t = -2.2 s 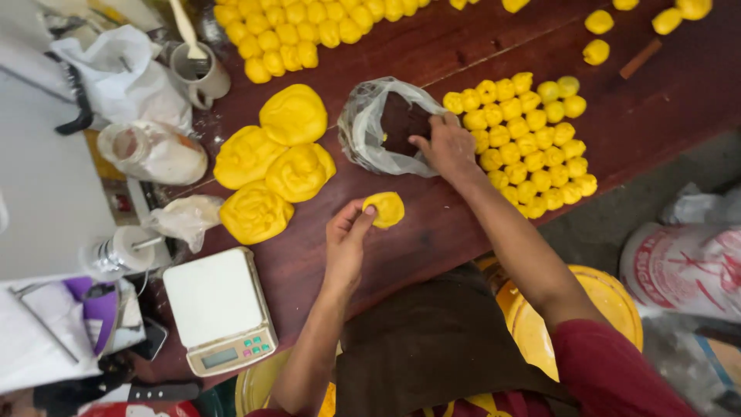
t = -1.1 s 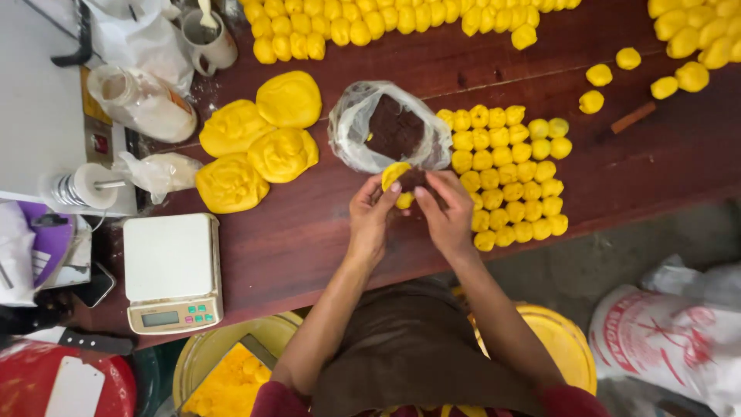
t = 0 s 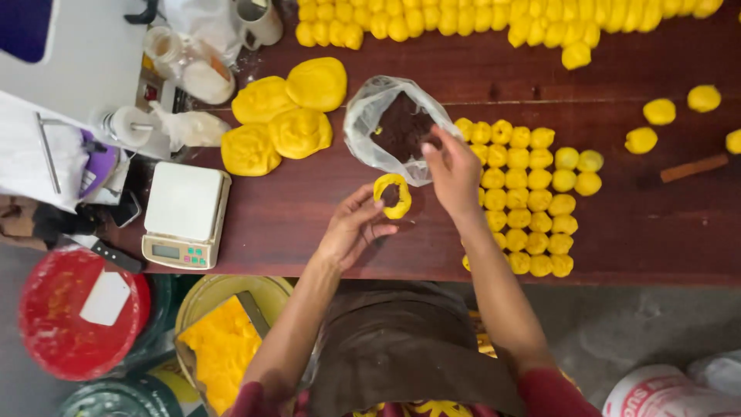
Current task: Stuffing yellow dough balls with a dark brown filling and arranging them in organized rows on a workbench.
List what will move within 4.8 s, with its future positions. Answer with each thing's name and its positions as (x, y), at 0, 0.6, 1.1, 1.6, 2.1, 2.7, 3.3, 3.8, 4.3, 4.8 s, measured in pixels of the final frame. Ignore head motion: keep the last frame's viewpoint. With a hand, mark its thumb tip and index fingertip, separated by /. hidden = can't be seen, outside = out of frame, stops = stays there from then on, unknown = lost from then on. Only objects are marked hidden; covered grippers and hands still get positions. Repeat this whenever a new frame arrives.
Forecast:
yellow dough ball: (391, 196) (331, 187) (400, 229) (398, 250) (361, 194) (409, 205) (341, 174) (397, 184) (385, 196) (339, 162)
lump of dark brown filling: (391, 195) (352, 189) (411, 228) hidden hidden hidden hidden hidden hidden hidden
left hand: (378, 198)/(391, 185) (352, 192)/(359, 175) (400, 256)/(390, 192) (422, 271)/(418, 220) (380, 194)/(406, 177) (402, 188)/(407, 205) (381, 187)/(392, 164) (417, 195)/(438, 168) (393, 188)/(428, 187) (334, 155)/(379, 135)
right hand: (434, 147)/(432, 136) (350, 192)/(352, 175) (423, 221)/(422, 207) (423, 238)/(414, 224) (408, 220)/(407, 201) (410, 220)/(408, 194) (386, 201)/(381, 186) (410, 218)/(401, 192) (398, 220)/(393, 191) (370, 196)/(380, 177)

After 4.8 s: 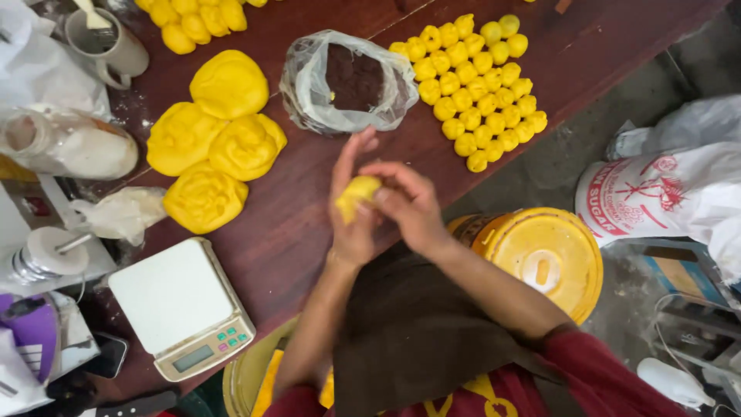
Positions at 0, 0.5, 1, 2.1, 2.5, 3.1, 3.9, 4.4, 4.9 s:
yellow dough ball: (358, 197) (360, 191) (423, 164) (389, 94) stops
yellow dough ball: outside outside outside outside outside outside (334, 200) (383, 168) (350, 82)
left hand: (344, 191)/(356, 134) (355, 179)/(369, 159) (389, 138)/(382, 119) (399, 158)/(401, 130) (372, 41)/(379, 21) outside (339, 196)/(331, 182) (360, 170)/(360, 168) (329, 96)/(318, 73)
right hand: (374, 198)/(365, 172) (381, 192)/(379, 165) (416, 179)/(418, 165) (394, 101)/(393, 87) (470, 139)/(471, 130) (537, 147)/(533, 135) (351, 192)/(348, 183) (382, 157)/(375, 150) (361, 141)/(359, 125)

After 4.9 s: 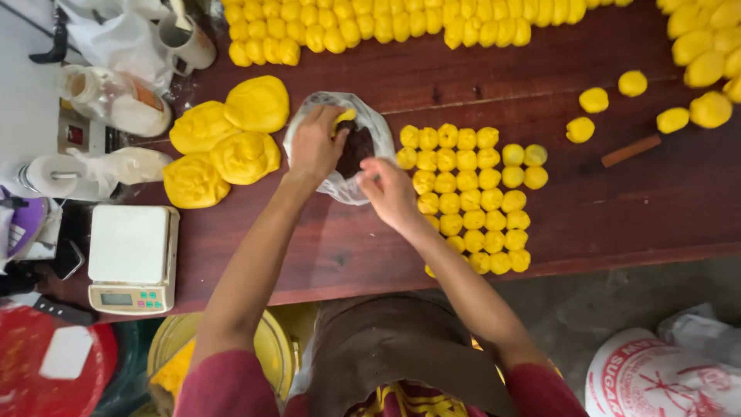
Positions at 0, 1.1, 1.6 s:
yellow dough ball: (344, 118) (304, 206) (291, 195)
lump of dark brown filling: (344, 126) (318, 199) hidden
left hand: (346, 132)/(342, 111) (290, 204)/(306, 193) (304, 193)/(311, 184)
right hand: (359, 180)/(364, 167) (339, 193)/(334, 183) (304, 204)/(297, 185)

